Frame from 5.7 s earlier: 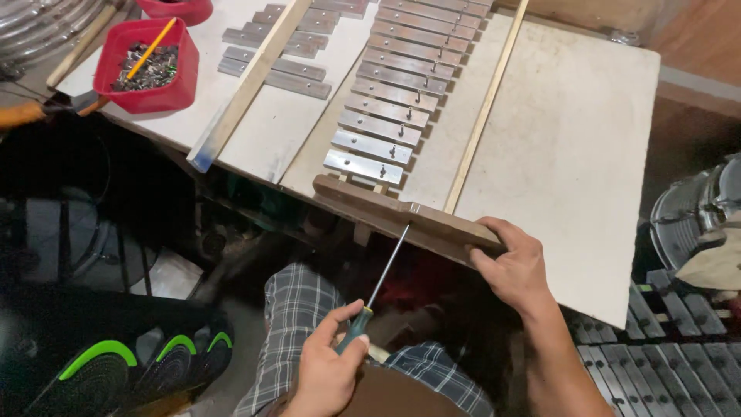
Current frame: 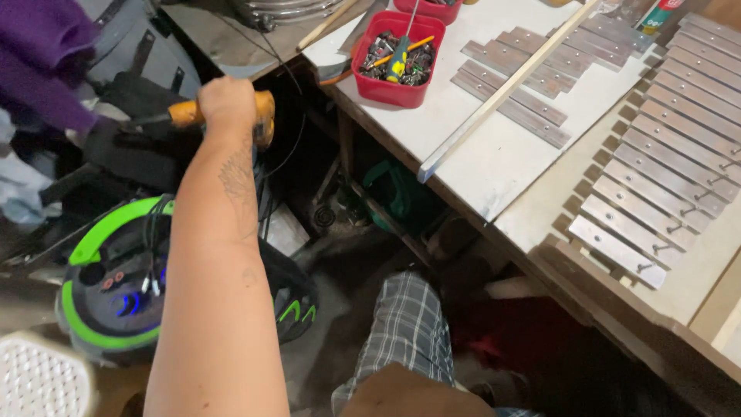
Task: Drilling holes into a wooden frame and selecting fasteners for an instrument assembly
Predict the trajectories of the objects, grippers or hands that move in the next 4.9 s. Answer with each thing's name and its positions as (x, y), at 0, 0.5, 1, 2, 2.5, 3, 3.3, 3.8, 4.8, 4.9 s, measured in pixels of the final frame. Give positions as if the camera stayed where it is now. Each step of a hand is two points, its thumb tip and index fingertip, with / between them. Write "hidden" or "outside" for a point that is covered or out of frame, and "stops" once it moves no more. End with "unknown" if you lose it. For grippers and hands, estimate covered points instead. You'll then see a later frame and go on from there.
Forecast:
orange corded power drill: (257, 114) (276, 147) (298, 173) (335, 188) (387, 265) outside outside outside outside outside
left hand: (242, 98)/(241, 100) (266, 136)/(263, 134) (282, 171)/(275, 162) (286, 163)/(280, 160) (363, 159)/(344, 161) outside/(468, 386) outside outside outside outside/(536, 416)

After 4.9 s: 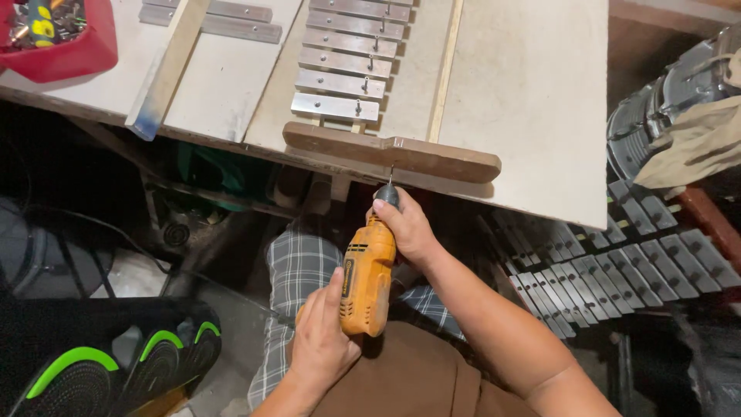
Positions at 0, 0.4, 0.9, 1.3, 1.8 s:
right hand: (376, 201)/(376, 203) (369, 197)/(361, 224) stops

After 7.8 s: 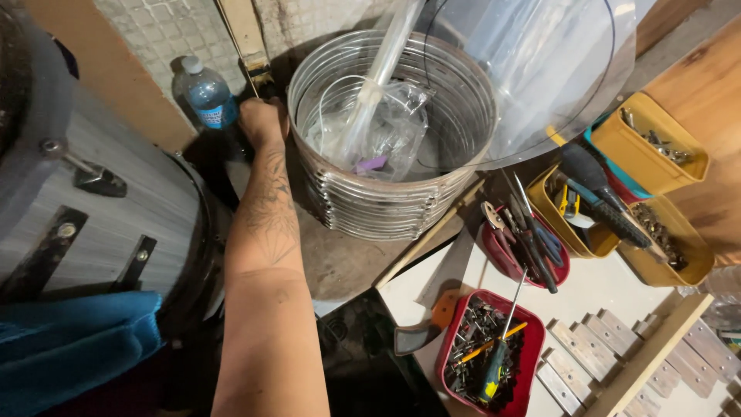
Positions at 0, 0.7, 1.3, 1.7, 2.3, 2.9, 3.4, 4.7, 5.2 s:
left hand: (269, 101)/(271, 106) (297, 142)/(290, 141) outside outside outside outside outside outside outside

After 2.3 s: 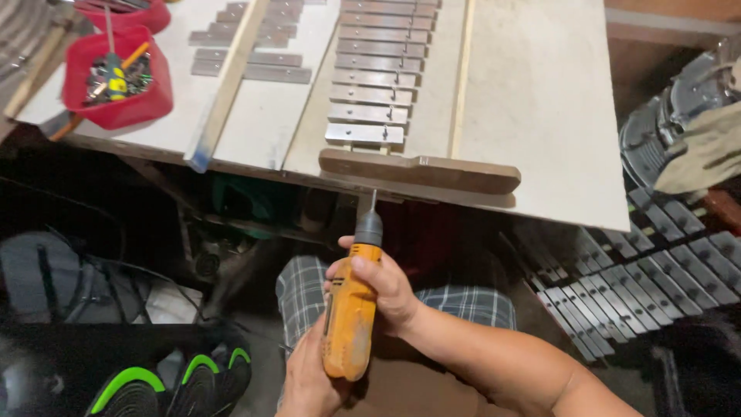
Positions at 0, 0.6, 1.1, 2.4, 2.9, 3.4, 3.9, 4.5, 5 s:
orange corded power drill: (353, 307) (393, 289) (397, 286) (401, 282) stops
left hand: (351, 356)/(329, 306) (382, 351)/(359, 298) (377, 349)/(364, 293) (387, 339)/(369, 291) (400, 336)/(372, 292) (401, 338)/(372, 291) (395, 336)/(372, 289) (391, 334)/(372, 286) (384, 351)/(366, 292)
right hand: (355, 261)/(342, 243) (417, 227)/(386, 232) (420, 224)/(392, 229) (420, 223)/(393, 230) (421, 223)/(393, 231) (420, 222)/(393, 231) (420, 220)/(393, 230) (422, 216)/(391, 225) (428, 246)/(401, 240)

